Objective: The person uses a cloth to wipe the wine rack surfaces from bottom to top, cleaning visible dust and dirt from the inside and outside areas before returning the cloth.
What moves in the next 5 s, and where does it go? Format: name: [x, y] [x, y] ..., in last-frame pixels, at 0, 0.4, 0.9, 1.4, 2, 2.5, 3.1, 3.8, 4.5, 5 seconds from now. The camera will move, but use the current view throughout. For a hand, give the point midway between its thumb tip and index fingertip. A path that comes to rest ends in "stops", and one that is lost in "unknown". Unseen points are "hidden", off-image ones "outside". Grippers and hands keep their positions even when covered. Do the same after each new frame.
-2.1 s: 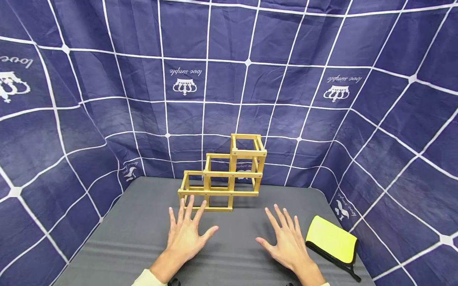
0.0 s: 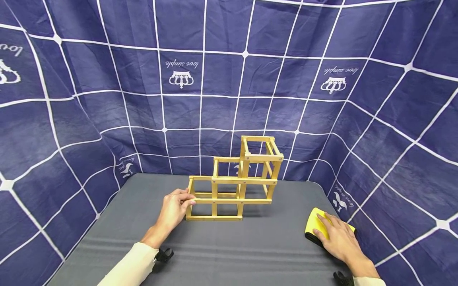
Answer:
wooden stepped wine rack: [243, 182] [248, 186] [252, 190] stops
yellow and black cleaning cloth: [326, 227] [326, 228] [326, 230] [324, 230] [322, 230] [321, 234] [309, 227] [276, 229] [231, 239] [227, 241]
left hand: [191, 202] [195, 208] [199, 212] stops
right hand: [316, 226] [318, 228] [317, 228] [317, 227] [317, 230] [316, 232] [301, 225] [271, 232] [227, 240] [224, 241]

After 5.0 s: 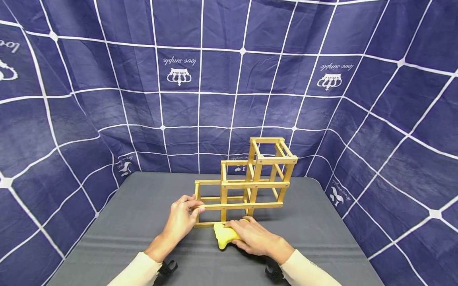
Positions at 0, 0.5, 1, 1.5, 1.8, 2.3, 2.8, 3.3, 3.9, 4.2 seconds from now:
yellow and black cleaning cloth: [228, 235] [204, 235] [222, 232] [246, 231] [211, 234] [204, 229] [198, 230] [199, 224] [227, 221] [225, 221]
right hand: [224, 237] [201, 237] [222, 232] [245, 232] [209, 234] [202, 233] [197, 233] [197, 227] [223, 226] [223, 225]

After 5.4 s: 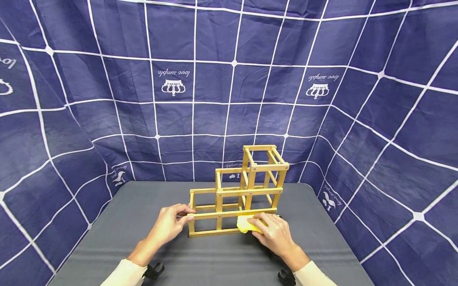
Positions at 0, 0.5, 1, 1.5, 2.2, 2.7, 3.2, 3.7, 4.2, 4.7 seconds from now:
yellow and black cleaning cloth: [248, 224] [245, 232] [247, 226] [229, 220] [196, 222] [224, 219] [264, 215] [281, 212] [256, 217] [229, 212]
right hand: [247, 228] [246, 234] [246, 228] [227, 227] [192, 228] [222, 225] [263, 219] [280, 216] [254, 219] [225, 210]

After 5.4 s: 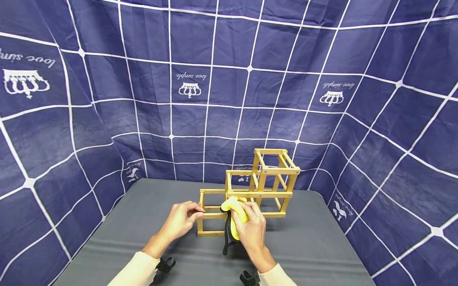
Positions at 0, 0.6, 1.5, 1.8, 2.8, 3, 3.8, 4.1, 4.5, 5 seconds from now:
yellow and black cleaning cloth: [235, 214] [233, 216] [257, 218] [271, 216] [261, 218] [262, 214] [301, 212] [299, 209] [290, 212] [289, 215]
right hand: [232, 209] [230, 212] [255, 215] [273, 215] [259, 210] [260, 205] [304, 211] [301, 206] [288, 206] [287, 208]

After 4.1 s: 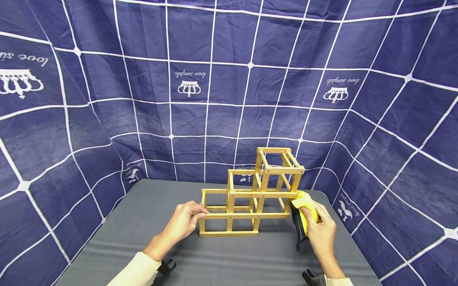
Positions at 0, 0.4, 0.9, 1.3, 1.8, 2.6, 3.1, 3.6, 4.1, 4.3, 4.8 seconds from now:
yellow and black cleaning cloth: [303, 211] [293, 213] [293, 216] [299, 211] [297, 200] [265, 199] [233, 196] [254, 197] [290, 198] [291, 198] [278, 195]
right hand: [305, 207] [291, 207] [290, 209] [298, 204] [301, 200] [262, 199] [229, 198] [252, 200] [291, 201] [294, 201] [279, 185]

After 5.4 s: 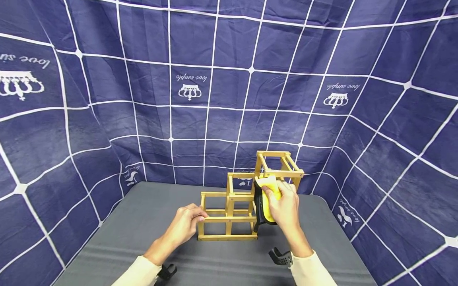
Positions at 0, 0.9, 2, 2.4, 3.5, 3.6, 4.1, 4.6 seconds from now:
yellow and black cleaning cloth: [266, 198] [277, 200] [300, 191] [298, 192] [291, 173] [282, 173] [287, 174] [308, 178]
right hand: [266, 188] [277, 189] [301, 182] [297, 186] [293, 174] [282, 174] [289, 174] [312, 174]

